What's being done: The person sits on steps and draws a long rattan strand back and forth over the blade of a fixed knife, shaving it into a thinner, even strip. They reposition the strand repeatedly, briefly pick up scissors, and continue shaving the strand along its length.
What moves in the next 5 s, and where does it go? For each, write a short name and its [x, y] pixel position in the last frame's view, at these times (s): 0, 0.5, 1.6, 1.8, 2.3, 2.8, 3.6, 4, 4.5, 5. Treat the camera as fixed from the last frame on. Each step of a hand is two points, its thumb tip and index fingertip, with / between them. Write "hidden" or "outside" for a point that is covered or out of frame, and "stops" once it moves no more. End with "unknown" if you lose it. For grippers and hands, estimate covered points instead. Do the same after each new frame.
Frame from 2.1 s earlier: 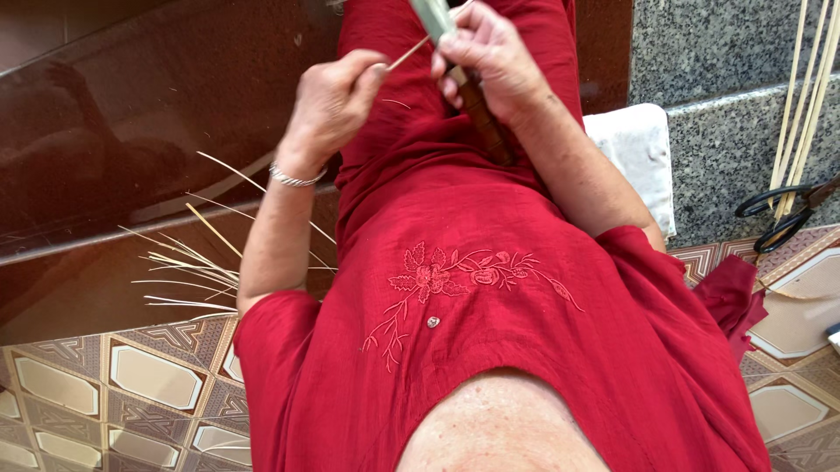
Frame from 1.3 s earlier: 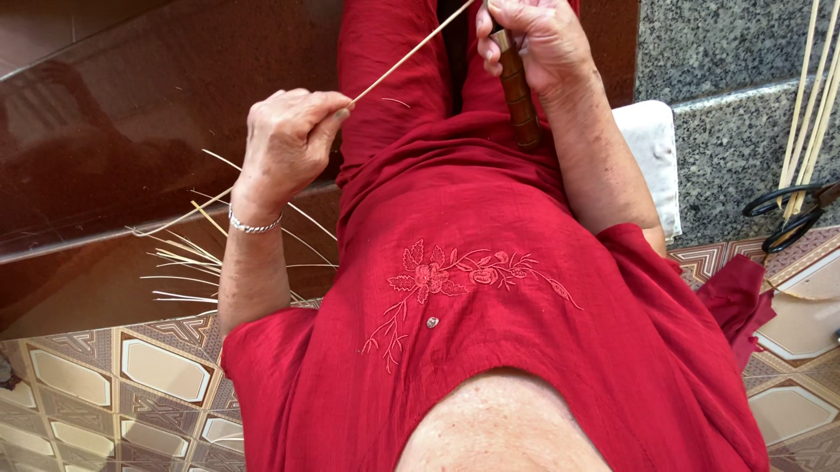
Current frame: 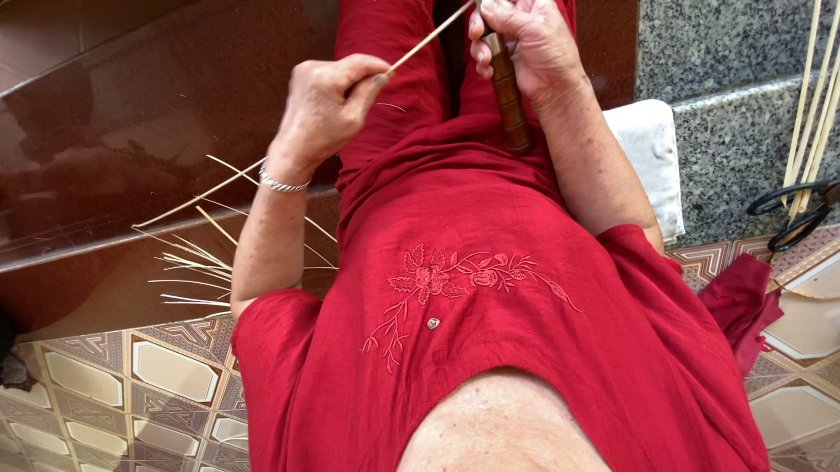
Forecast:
wooden-handled knife: [493, 43] [519, 25] [508, 25] [537, 14] [455, 55] [508, 29] [463, 55] [496, 40] [515, 29] [544, 12]
long rattan strand: [390, 71] [335, 112] [342, 63] [309, 67] [416, 24] [367, 45] [416, 26] [389, 44] [362, 60] [322, 72]
left hand: [383, 73]/[388, 67] [325, 118]/[325, 112] [332, 66]/[335, 65] [297, 66]/[300, 71] [407, 31]/[408, 24] [361, 49]/[363, 46] [407, 29]/[407, 22] [385, 48]/[385, 47] [355, 63]/[355, 60] [318, 76]/[317, 67]
right hand: [490, 1]/[486, 17] outside outside outside [457, 19]/[463, 0] outside/[497, 9] [462, 19]/[464, 1] outside/[484, 11] outside/[510, 4] outside

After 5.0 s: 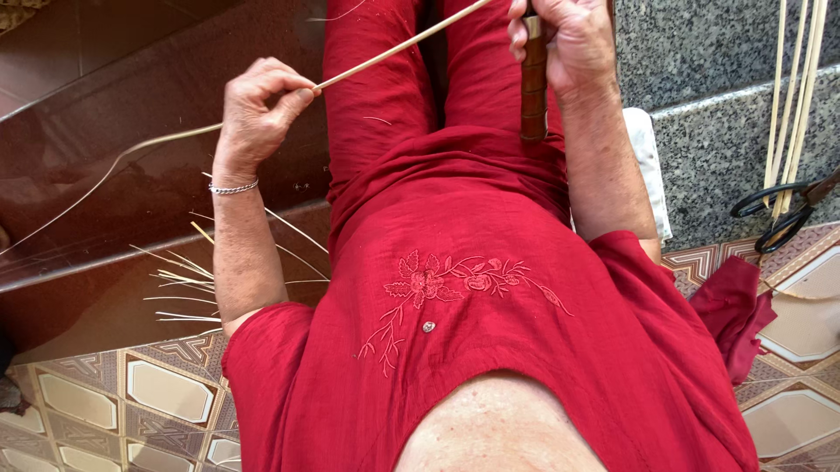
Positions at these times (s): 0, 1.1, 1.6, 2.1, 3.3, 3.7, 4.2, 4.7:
wooden-handled knife: [533, 31] [492, 60] [541, 36] [594, 28] [552, 65] [587, 65] [508, 78] [511, 84]
long rattan strand: [320, 87] [406, 55] [380, 65] [365, 44] [392, 64] [349, 24] [387, 36] [294, 75]
left hand: [316, 91]/[316, 83] [403, 60]/[403, 54] [377, 72]/[377, 66] [357, 44]/[363, 45] [384, 63]/[387, 71] [342, 28]/[342, 28] [409, 51]/[414, 30] [442, 44]/[442, 41]
right hand: outside [491, 20]/[487, 41] outside/[538, 10] outside [554, 17]/[554, 42] [621, 6]/[617, 41] [525, 45]/outside [541, 60]/[517, 15]

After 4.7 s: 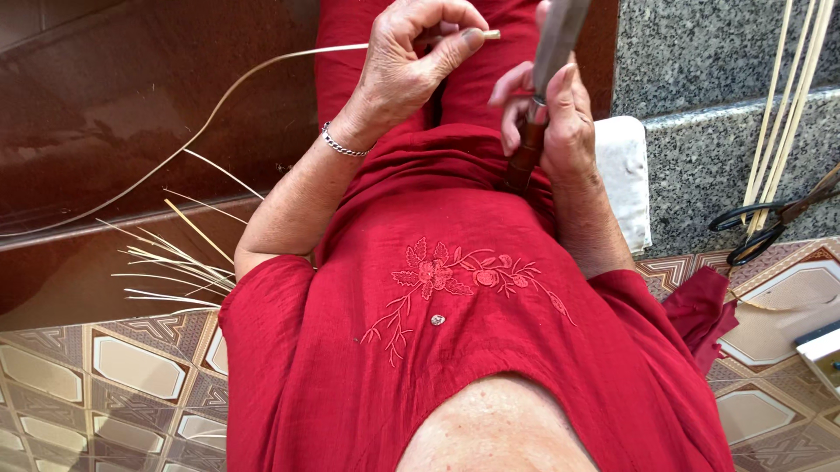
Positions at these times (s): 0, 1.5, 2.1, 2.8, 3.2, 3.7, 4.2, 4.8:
wooden-handled knife: [542, 87] [537, 97] [545, 106] [546, 114] [542, 117] [543, 120] stops
long rattan strand: [322, 50] [325, 62] [332, 82] [338, 80] [339, 89] [339, 95] [338, 90] [341, 104]
left hand: [481, 37]/[481, 34] [494, 50]/[491, 49] [509, 61]/[501, 64] [505, 73]/[498, 78] [506, 77]/[494, 83] [509, 86]/[497, 85] [510, 93]/[495, 86] [511, 86]/[503, 91]
right hand: [580, 68]/[556, 16] [574, 85]/[512, 57] [586, 95]/[523, 66] [584, 104]/[522, 79] [579, 112]/[520, 84] [579, 116]/[521, 88] [578, 115]/[520, 88] [585, 116]/[524, 87]

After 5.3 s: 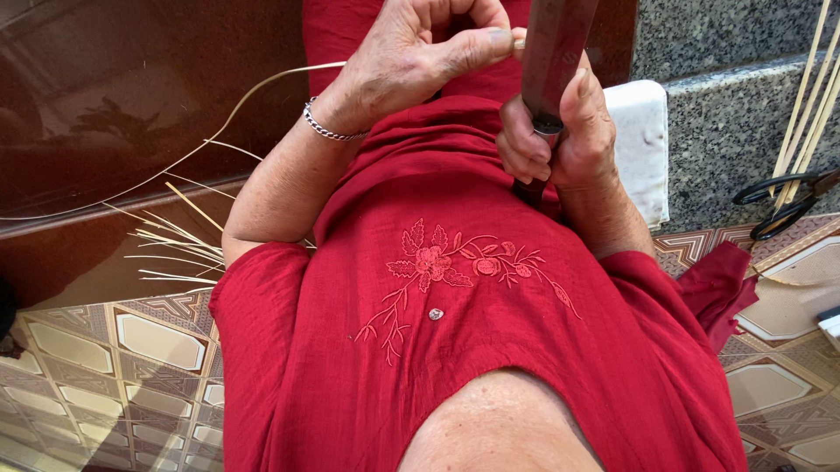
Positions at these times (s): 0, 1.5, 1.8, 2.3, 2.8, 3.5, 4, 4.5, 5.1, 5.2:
wooden-handled knife: [550, 87] [546, 77] [566, 68] [545, 73] [538, 252] [554, 389] [754, 96] [742, 30] [555, 68] [591, 63]
long rattan strand: [315, 67] [331, 52] [318, 34] [337, 42] [338, 76] [317, 98] [409, 132] [434, 67] [438, 50] [429, 39]
left hand: [506, 43]/[499, 49] [503, 54]/[495, 48] [480, 28]/[474, 25] [495, 45]/[478, 44] [453, 212]/[484, 205] [437, 251]/[426, 198] [414, 132]/[410, 112] [434, 75]/[425, 67] [440, 61]/[425, 56] [423, 36]/[417, 42]
right hand: [597, 75]/[526, 47] [587, 59]/[518, 49] [610, 49]/[536, 27] [585, 55]/[510, 38] [578, 250]/[499, 248] [649, 337]/[531, 315] [828, 87]/[715, 58] outside [601, 57]/[517, 52] [646, 33]/[543, 41]

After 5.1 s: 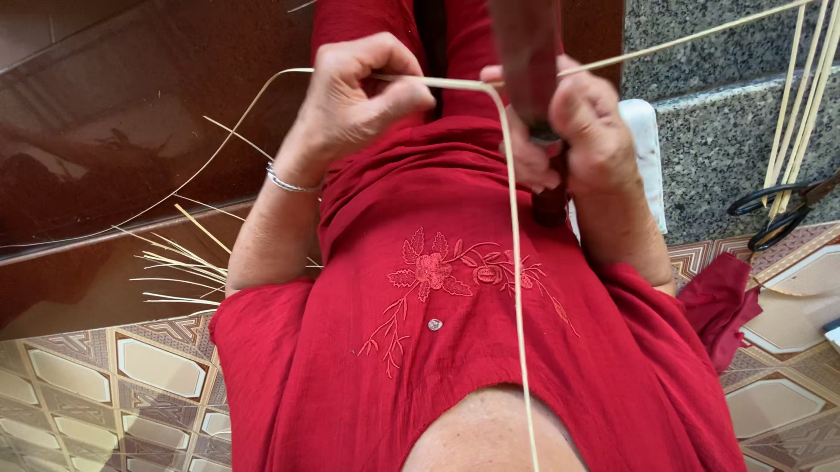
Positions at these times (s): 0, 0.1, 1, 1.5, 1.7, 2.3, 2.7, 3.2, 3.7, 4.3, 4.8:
wooden-handled knife: [534, 94] [568, 88] [592, 10] [525, 33] [466, 8] outside outside outside outside outside [547, 56]
long rattan strand: [427, 81] [418, 71] [425, 29] outside outside outside outside outside outside outside [479, 16]
left hand: [429, 91]/[416, 87] [413, 69]/[407, 74] [417, 34]/[424, 31] [417, 3]/outside outside/[418, 4] outside outside outside outside outside [462, 8]/[431, 10]
right hand: [574, 83]/[499, 81] [615, 61]/[523, 70] outside/[595, 6] outside outside outside outside outside outside outside [627, 12]/outside

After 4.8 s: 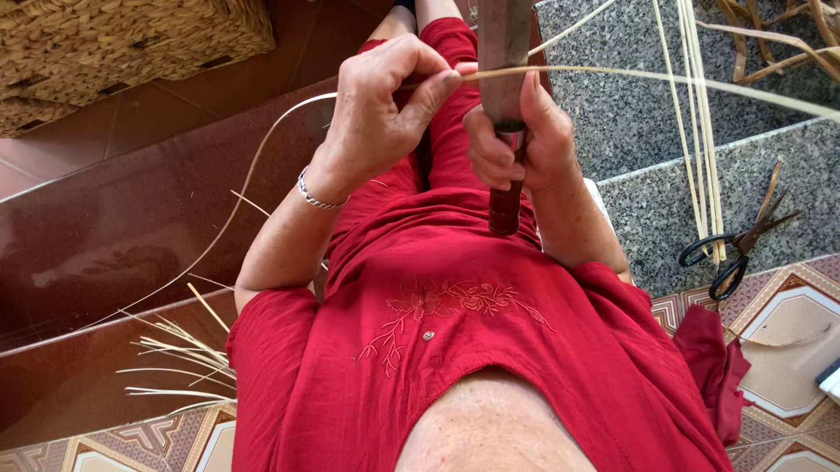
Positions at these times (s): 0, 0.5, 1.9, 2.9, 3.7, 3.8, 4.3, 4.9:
wooden-handled knife: [505, 98] [388, 385] [589, 74] [600, 32] [534, 78] [497, 87] [507, 69] [503, 66]
long rattan strand: [466, 77] [403, 336] [444, 165] [479, 84] [440, 59] [449, 60] [476, 49] [442, 66]
left hand: [457, 71]/[441, 74] [366, 299]/[343, 280] [428, 172]/[393, 153] [400, 90]/[381, 102] [433, 56]/[411, 73] [442, 59]/[418, 71] [401, 64]/[397, 72] [435, 63]/[408, 79]
right hand: [542, 72]/[464, 66] [480, 352]/[398, 313] [645, 76]/[518, 95] outside/[604, 37] [563, 47]/[510, 71] [526, 64]/[473, 73] [530, 34]/[477, 43] [514, 26]/[497, 47]

